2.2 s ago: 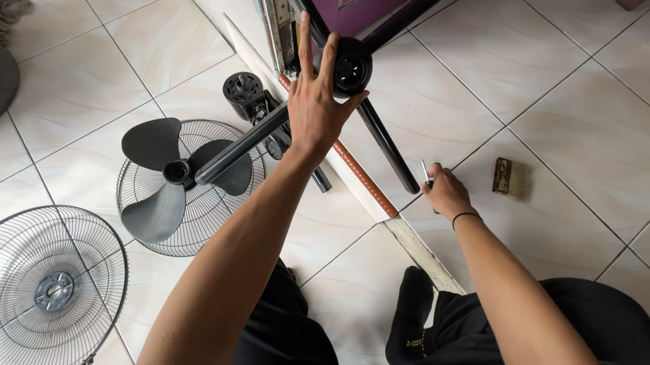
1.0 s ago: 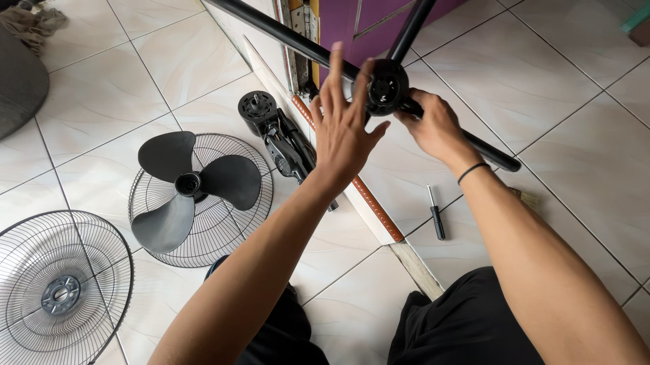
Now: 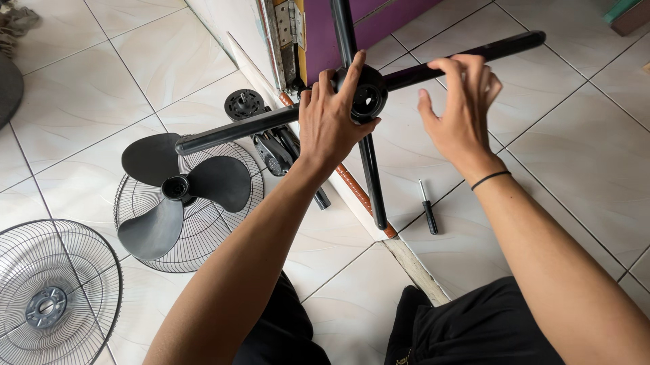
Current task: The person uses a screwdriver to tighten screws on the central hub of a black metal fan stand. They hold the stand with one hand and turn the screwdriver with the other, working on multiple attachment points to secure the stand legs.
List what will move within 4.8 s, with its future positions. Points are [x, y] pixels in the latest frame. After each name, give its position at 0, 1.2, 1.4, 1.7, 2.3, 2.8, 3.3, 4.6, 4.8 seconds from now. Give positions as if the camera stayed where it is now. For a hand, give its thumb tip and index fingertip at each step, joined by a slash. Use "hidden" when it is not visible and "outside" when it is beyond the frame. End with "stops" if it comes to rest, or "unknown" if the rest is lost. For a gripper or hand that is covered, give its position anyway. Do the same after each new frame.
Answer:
black-handled screwdriver: [428, 208] [424, 188] [421, 144] [417, 97] [404, 86] stops
left hand: [376, 125]/[359, 51] [367, 121]/[345, 50] [369, 124]/[348, 51] [369, 123]/[348, 51] [369, 124]/[347, 52] [369, 124]/[347, 52] [369, 122]/[350, 58] [369, 121]/[348, 53] [369, 123]/[347, 53]
right hand: [424, 97]/[433, 71] [420, 190]/[426, 187] [415, 147]/[420, 146] [409, 98]/[414, 100] [396, 89]/[395, 89] [396, 81]/[390, 100] [394, 80]/[396, 100] [407, 70]/[412, 72] [404, 72]/[414, 73]

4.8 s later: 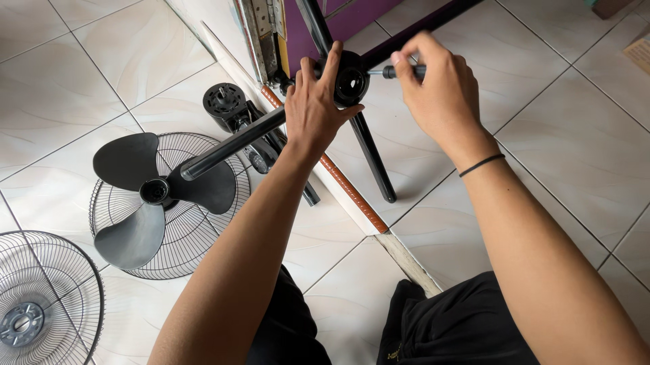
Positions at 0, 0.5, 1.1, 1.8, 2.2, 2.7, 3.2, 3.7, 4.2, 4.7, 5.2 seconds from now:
right hand: [396, 58]/[406, 59] [397, 60]/[403, 62] [405, 70]/[407, 79] [402, 64]/[404, 65] [399, 65]/[400, 63] [400, 69]/[401, 71] [400, 66]/[401, 71] [395, 68]/[397, 70] [395, 71]/[398, 70] [394, 67]/[398, 65] [398, 66]/[400, 59]

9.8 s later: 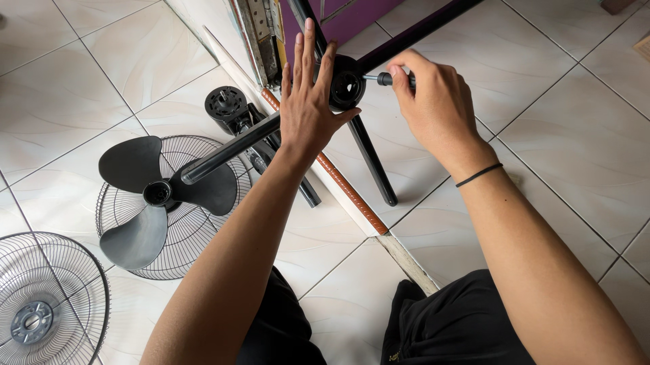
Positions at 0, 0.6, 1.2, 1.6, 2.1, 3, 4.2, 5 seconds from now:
right hand: [391, 68]/[394, 68] [389, 71]/[392, 67] [389, 73]/[391, 66] [392, 73]/[396, 82] [391, 72]/[393, 70] [389, 75]/[391, 71] [392, 76]/[394, 77] [390, 73]/[392, 71]

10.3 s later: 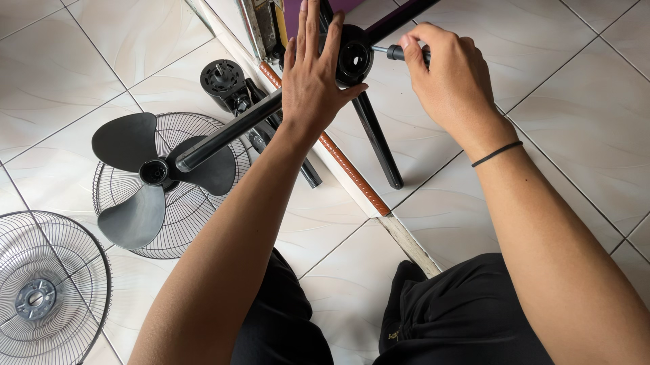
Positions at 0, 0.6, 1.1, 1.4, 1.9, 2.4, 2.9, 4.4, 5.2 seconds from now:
right hand: [402, 46]/[406, 50] [401, 41]/[404, 40] [401, 41]/[405, 30] [406, 38]/[406, 49] [402, 39]/[405, 44] [404, 38]/[408, 37] [406, 39]/[411, 28] [401, 44]/[404, 31] [399, 46]/[404, 33]

